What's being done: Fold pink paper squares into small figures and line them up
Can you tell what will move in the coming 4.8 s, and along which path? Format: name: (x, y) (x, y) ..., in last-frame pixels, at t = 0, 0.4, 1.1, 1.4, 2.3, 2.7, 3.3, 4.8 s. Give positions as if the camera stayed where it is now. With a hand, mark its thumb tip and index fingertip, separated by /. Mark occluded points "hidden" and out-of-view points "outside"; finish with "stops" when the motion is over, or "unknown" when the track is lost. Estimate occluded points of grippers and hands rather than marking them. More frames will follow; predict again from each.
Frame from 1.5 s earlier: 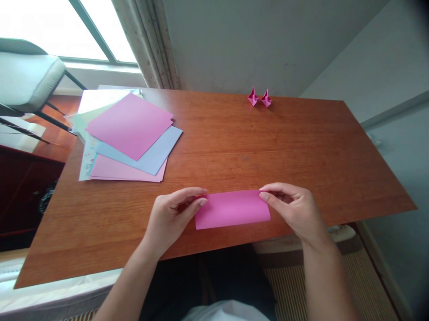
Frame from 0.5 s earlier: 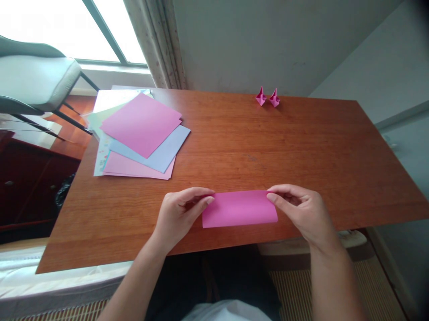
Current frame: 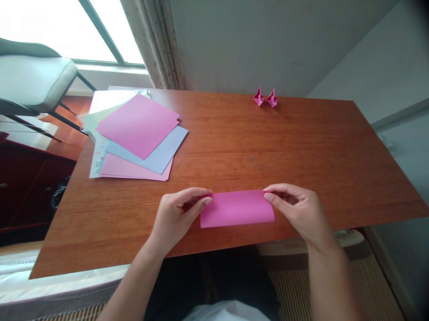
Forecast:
pink paper sheet: (237, 208) (238, 206) (227, 189) (227, 188) (227, 188) (227, 189) (230, 181) (226, 189)
left hand: (208, 200)/(210, 197) (210, 198)/(211, 193) (203, 177)/(204, 182) (204, 177)/(204, 182) (220, 180)/(218, 185) (221, 181)/(221, 187) (225, 195)/(227, 191) (179, 212)/(188, 197)
right hand: (264, 195)/(263, 193) (264, 192)/(262, 192) (249, 176)/(248, 181) (249, 176)/(248, 181) (233, 178)/(236, 181) (232, 177)/(231, 182) (231, 189)/(232, 193) (243, 187)/(240, 190)

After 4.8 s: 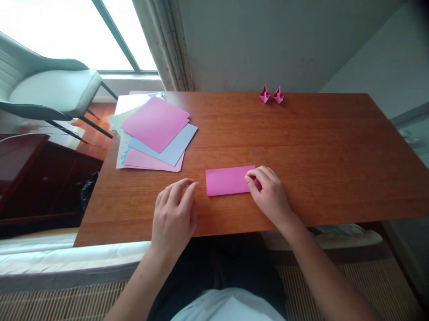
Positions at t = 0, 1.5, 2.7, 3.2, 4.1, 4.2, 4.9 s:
pink paper sheet: (233, 180) (228, 175) (245, 189) (244, 193) (242, 201) stops
left hand: (190, 199)/(198, 185) (214, 188)/(218, 191) (233, 189)/(233, 191) (233, 190)/(231, 195) (233, 187)/(232, 194) (231, 185)/(233, 192) (235, 199)/(237, 188)
right hand: (248, 178)/(246, 181) (257, 183)/(249, 183) (254, 186)/(248, 186) (254, 187)/(247, 185) (256, 193)/(248, 186) (258, 193)/(250, 189) (251, 201)/(244, 190)

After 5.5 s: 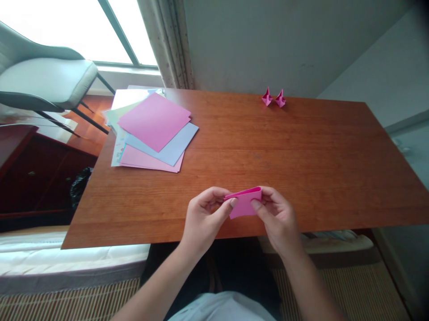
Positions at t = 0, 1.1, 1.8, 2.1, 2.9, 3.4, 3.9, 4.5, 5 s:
pink paper sheet: (244, 202) (240, 176) (239, 202) (238, 202) (240, 205) (253, 201) (253, 203) (251, 205) (249, 209)
left hand: (238, 200)/(233, 202) (244, 200)/(252, 188) (240, 195)/(234, 194) (237, 194)/(232, 196) (240, 196)/(233, 198) (233, 201)/(235, 196) (231, 199)/(235, 196) (229, 198)/(229, 198) (242, 199)/(239, 200)
right hand: (252, 201)/(250, 193) (249, 195)/(248, 183) (245, 193)/(244, 195) (246, 193)/(244, 196) (247, 194)/(246, 197) (264, 197)/(261, 198) (264, 198)/(261, 200) stops

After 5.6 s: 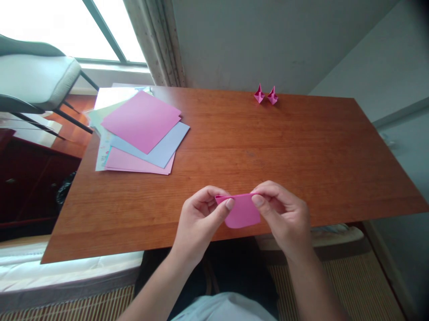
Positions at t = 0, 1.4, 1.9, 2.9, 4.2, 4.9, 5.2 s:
pink paper sheet: (242, 210) (243, 211) (247, 201) (251, 197) (236, 208) stops
left hand: (235, 200)/(230, 203) (228, 193)/(228, 198) (234, 198)/(234, 205) (237, 202)/(237, 212) (220, 190)/(221, 205) (226, 193)/(222, 209) (225, 193)/(222, 208)
right hand: (253, 198)/(252, 201) (257, 197)/(255, 200) (263, 189)/(261, 194) (268, 183)/(268, 184) (249, 193)/(249, 195) (257, 188)/(248, 191) (257, 188)/(250, 191)

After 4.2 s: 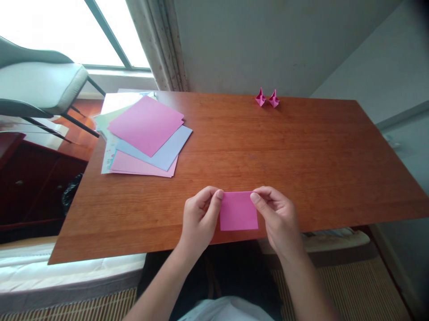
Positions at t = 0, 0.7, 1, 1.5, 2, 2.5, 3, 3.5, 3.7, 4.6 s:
pink paper sheet: (239, 210) (241, 207) (240, 208) (246, 208) (240, 195) (232, 188) stops
left hand: (223, 193)/(223, 207) (229, 195)/(225, 211) (227, 196)/(225, 210) (231, 198)/(233, 197) (227, 200)/(230, 188) (217, 190)/(224, 178) (219, 191)/(224, 183) (221, 193)/(225, 183) (221, 193)/(226, 181) (221, 192)/(228, 177)
right hand: (251, 196)/(251, 198) (259, 191)/(251, 193) (259, 191)/(252, 193) (248, 202)/(245, 201) (251, 192)/(247, 192) (246, 178)/(243, 175) (245, 178)/(244, 179) (247, 190)/(237, 182) (246, 197)/(235, 193) (246, 202)/(237, 198)

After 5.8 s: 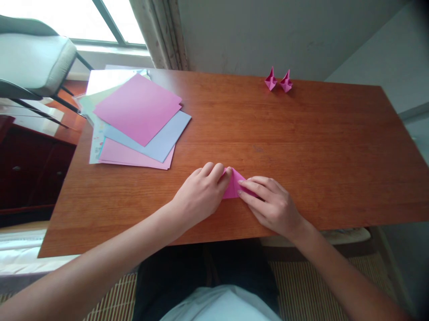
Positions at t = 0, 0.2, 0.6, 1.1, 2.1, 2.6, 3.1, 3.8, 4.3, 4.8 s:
left hand: (222, 187)/(230, 174) (223, 195)/(230, 183) (227, 201)/(234, 189) (224, 194)/(233, 187) (225, 193)/(233, 186) (225, 196)/(234, 187) (225, 194)/(235, 187) (223, 197)/(235, 188) (228, 202)/(237, 187) (229, 203)/(235, 189)
right hand: (249, 199)/(236, 197) (249, 199)/(237, 196) (248, 199)/(238, 195) (247, 198)/(238, 196) (248, 198)/(238, 196) (248, 199)/(237, 197) (248, 199)/(237, 198) (248, 199)/(236, 199) (238, 172)/(241, 173) (234, 168)/(243, 170)

